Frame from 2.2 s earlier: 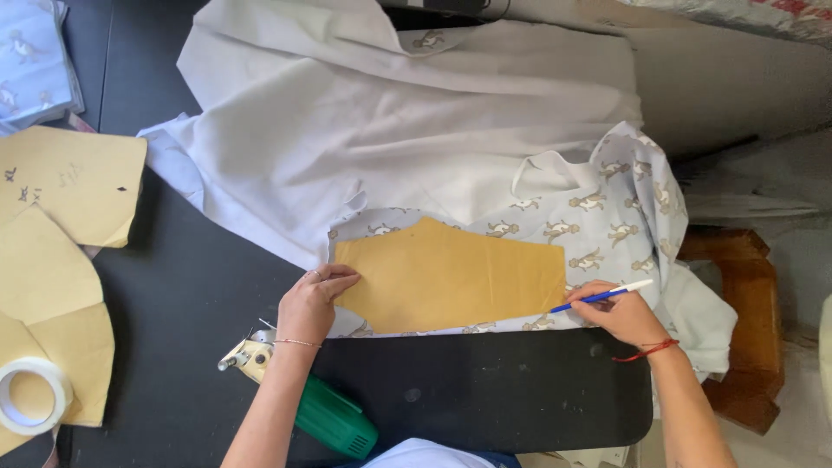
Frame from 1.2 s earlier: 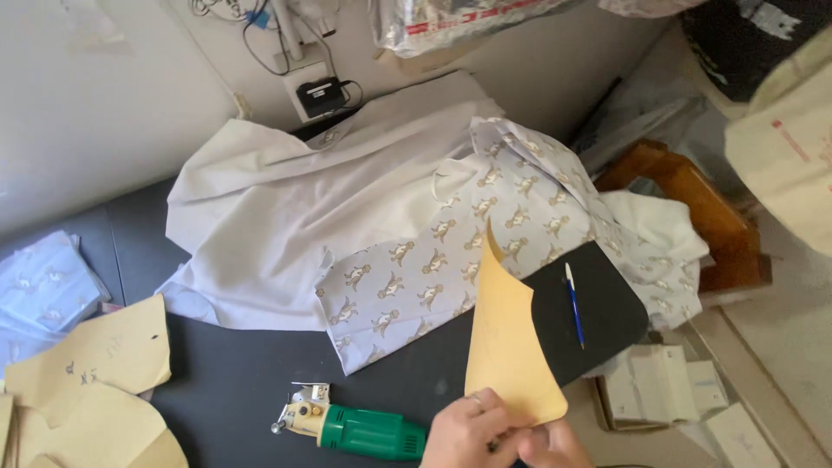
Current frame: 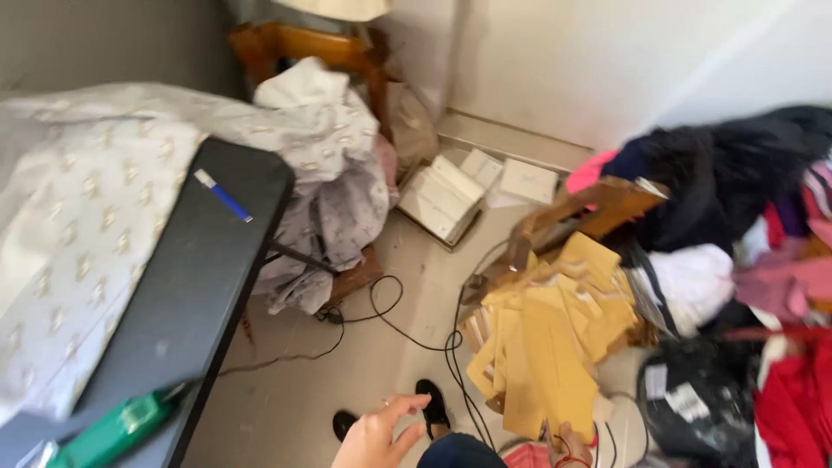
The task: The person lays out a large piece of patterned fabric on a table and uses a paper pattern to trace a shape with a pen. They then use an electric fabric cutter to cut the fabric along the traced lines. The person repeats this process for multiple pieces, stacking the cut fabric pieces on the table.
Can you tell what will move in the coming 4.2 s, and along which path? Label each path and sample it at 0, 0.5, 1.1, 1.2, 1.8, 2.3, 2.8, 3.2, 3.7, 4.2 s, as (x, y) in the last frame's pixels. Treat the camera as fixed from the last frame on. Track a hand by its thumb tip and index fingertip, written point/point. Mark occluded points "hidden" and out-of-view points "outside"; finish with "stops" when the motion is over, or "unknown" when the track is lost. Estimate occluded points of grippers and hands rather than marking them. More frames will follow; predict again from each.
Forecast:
yellow paper sleeve pattern: (546, 367) (492, 325) hidden hidden hidden hidden hidden hidden hidden hidden
green electric fabric cutter: (107, 434) (107, 434) (80, 458) (82, 436) (220, 198) (203, 189) (163, 178) (134, 164) (141, 137) (114, 158)
left hand: (421, 422)/(427, 398) (259, 451)/(262, 420) outside outside (154, 222)/(126, 203) (126, 213)/(113, 201) (112, 213)/(107, 208) (121, 216)/(114, 210) (112, 220)/(110, 214) (76, 250)/(72, 240)
right hand: (561, 425)/(565, 425) (447, 357)/(454, 350) outside/(32, 453) (54, 461)/(44, 429) (161, 207)/(186, 198) (145, 199)/(176, 187) (103, 191)/(133, 180) (82, 189)/(111, 180) (123, 144)/(117, 142) (89, 162)/(84, 167)

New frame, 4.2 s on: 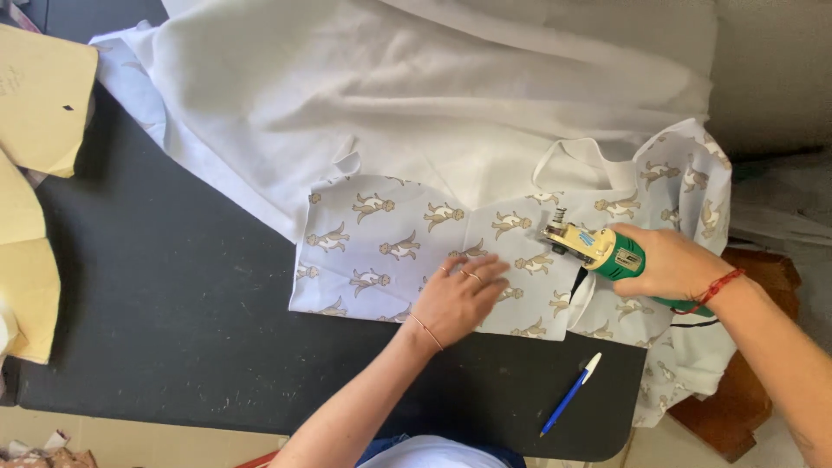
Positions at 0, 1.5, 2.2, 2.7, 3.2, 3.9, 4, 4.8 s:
green electric fabric cutter: (616, 256) (483, 189) (452, 167) (397, 188) (343, 191) (631, 345) (648, 374) (637, 338)
left hand: (494, 291)/(507, 282) (462, 261)/(461, 251) (456, 259)/(453, 256) (452, 257)/(452, 254) (431, 274)/(432, 274) (333, 261)/(332, 234) (349, 278)/(359, 267) (526, 381)/(549, 357)
right hand: (620, 291)/(605, 238) (476, 229)/(492, 184) (482, 192)/(467, 162) (413, 229)/(407, 179) (353, 231)/(362, 180) (641, 384)/(624, 339) (654, 407)/(641, 371) (650, 372)/(626, 325)

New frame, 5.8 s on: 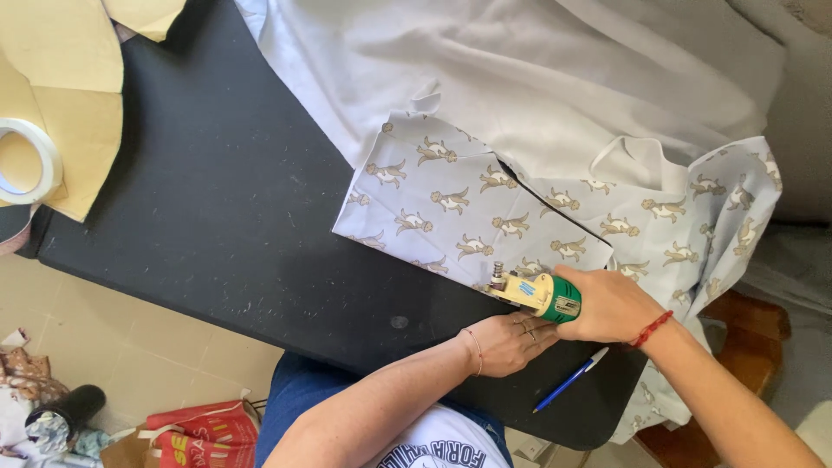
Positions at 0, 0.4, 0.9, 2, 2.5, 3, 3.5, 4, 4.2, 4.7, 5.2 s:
green electric fabric cutter: (556, 299) (500, 288) (429, 269) (418, 373) (343, 306) (341, 268) (311, 216) (239, 257) (213, 237) (188, 171) (208, 125)
long pale fabric strip: hidden hidden hidden (391, 295) (362, 269) (371, 296) (378, 303) (399, 294) (383, 282) (391, 283) (391, 282)
left hand: (530, 351)/(558, 337) (533, 350)/(562, 335) (543, 345)/(560, 332) (331, 253)/(352, 236) (319, 257)/(334, 239) (320, 250)/(332, 242) (319, 257)/(329, 248) (280, 195)/(277, 205) (278, 191)/(274, 194) (284, 200)/(280, 206) (271, 187)/(268, 198)
right hand: (561, 333)/(549, 286) (517, 321)/(506, 271) (447, 306)/(450, 254) (427, 388)/(458, 364) (379, 324)/(408, 296) (389, 294)/(412, 275) (355, 259)/(391, 225) (298, 271)/(332, 271) (284, 248)/(319, 258) (271, 183)/(332, 211) (283, 142)/(349, 174)

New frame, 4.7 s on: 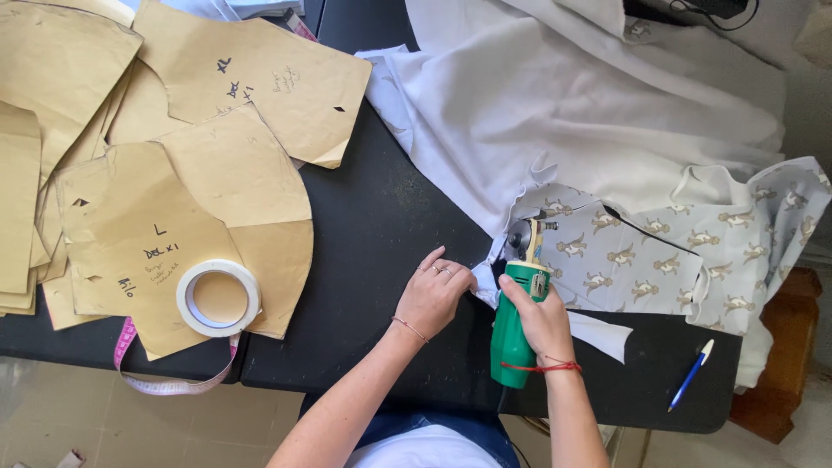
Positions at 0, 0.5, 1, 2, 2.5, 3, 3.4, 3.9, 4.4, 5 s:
blue pen with white cap: (690, 376) (690, 376) (690, 376) (690, 376) (684, 363) (629, 280) (649, 370) (716, 426) (710, 431) (709, 424)
green electric fabric cutter: (521, 294) (530, 255) (676, 399) (722, 371) (688, 372) stops
sleeve-shaped patterned fabric piece: (601, 257) (601, 257) (601, 257) (564, 300) (543, 277) (527, 278) stops
long pale fabric strip: (588, 331) (600, 332) (564, 326) (605, 352) stops
roll of white masking tape: (218, 298) (218, 298) (218, 298) (218, 298) (218, 298) (228, 287) (427, 330) (534, 398) stops
left hand: (470, 281)/(468, 286) (466, 273)/(464, 283) (516, 265)/(509, 254) (543, 326)/(528, 329) (558, 309)/(553, 265) (256, 341)/(238, 323) (417, 365)/(413, 366) (551, 434)/(542, 431) stops
right hand: (494, 275)/(519, 282) (499, 240)/(526, 248) (616, 392)/(626, 368) (663, 360)/(688, 346) (683, 355)/(685, 369) (593, 303)/(610, 284) (540, 365)/(568, 363) (626, 404)/(619, 433) (613, 409)/(616, 440) (618, 398)/(615, 430)

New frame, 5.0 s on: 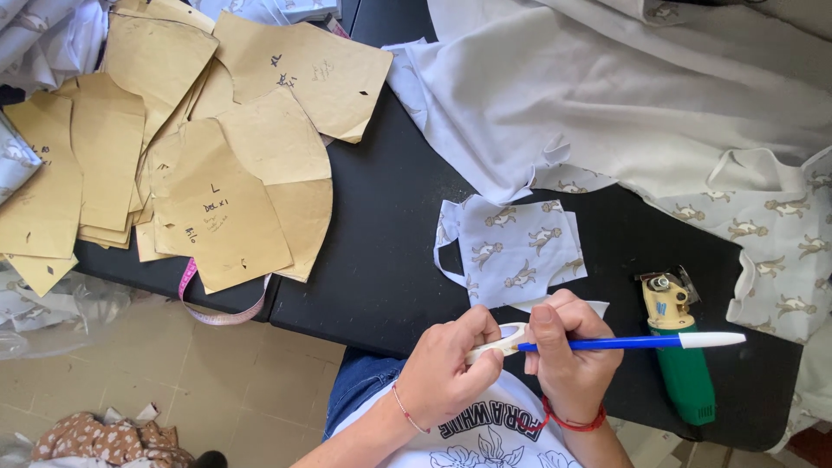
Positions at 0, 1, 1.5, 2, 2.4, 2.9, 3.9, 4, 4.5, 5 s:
blue pen with white cap: (632, 343) (635, 340) (564, 385) (536, 371) (533, 385) (530, 252) (403, 271) (392, 274) (417, 272) (417, 272)
green electric fabric cutter: (679, 351) (679, 351) (679, 351) (679, 351) (679, 351) (679, 351) (679, 351) (679, 351) (679, 351) (698, 337)
large patterned fabric with white backing: (621, 97) (621, 97) (621, 97) (621, 97) (621, 97) (621, 97) (621, 97) (621, 97) (621, 97) (730, 97)
sleeve-shaped patterned fabric piece: (520, 250) (520, 250) (520, 250) (520, 250) (520, 250) (508, 252) outside outside stops
roll of white masking tape: (501, 341) (502, 339) (492, 308) (450, 297) (422, 255) (342, 221) stops
left hand: (494, 356)/(489, 354) (497, 353)/(491, 353) (484, 324)/(483, 331) (485, 302)/(484, 288) (430, 265)/(423, 265) (420, 253)/(422, 227) outside (25, 43)/(13, 47) (505, 194)/(505, 165) (665, 200)/(666, 199)
right hand: (539, 309)/(541, 344) (542, 307)/(543, 340) (520, 311)/(505, 296) (509, 305)/(503, 307) (503, 309)/(498, 312) (540, 253)/(555, 238) (410, 275)/(421, 272) (405, 278)/(415, 268) (558, 302)/(576, 287) (664, 354)/(711, 340)

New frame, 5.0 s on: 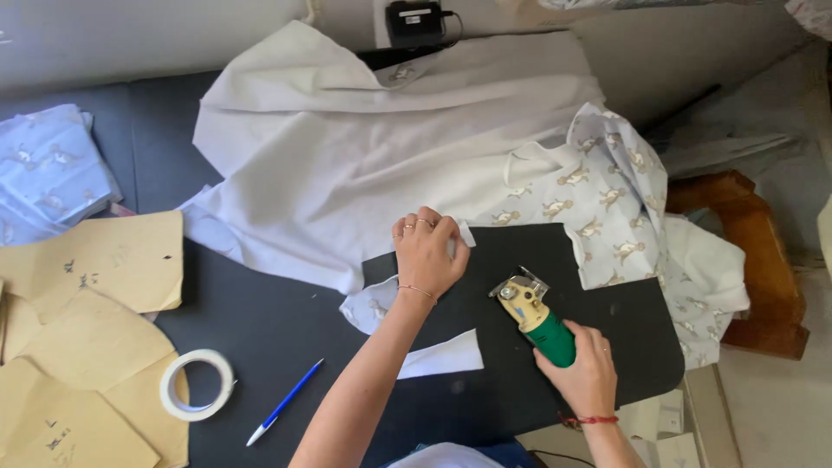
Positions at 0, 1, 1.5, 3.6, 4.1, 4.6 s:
green electric fabric cutter: (546, 331) (625, 251) (614, 213) hidden hidden (462, 344)
large patterned fabric with white backing: (416, 162) (407, 165) (390, 158) stops
long pale fabric strip: (439, 358) (439, 358) (439, 358) outside hidden hidden
irregular patterned fabric scrap: (374, 302) (474, 234) (493, 241) outside hidden hidden
yellow paper pattern marked L: (58, 429) (58, 429) (58, 429) (58, 429) (58, 429) (12, 442)
left hand: (449, 238)/(449, 237) (510, 215)/(495, 212) (503, 257)/(495, 250) outside outside outside/(14, 463)
right hand: (539, 353)/(565, 323) (605, 270)/(610, 264) (590, 235)/(604, 221) unknown

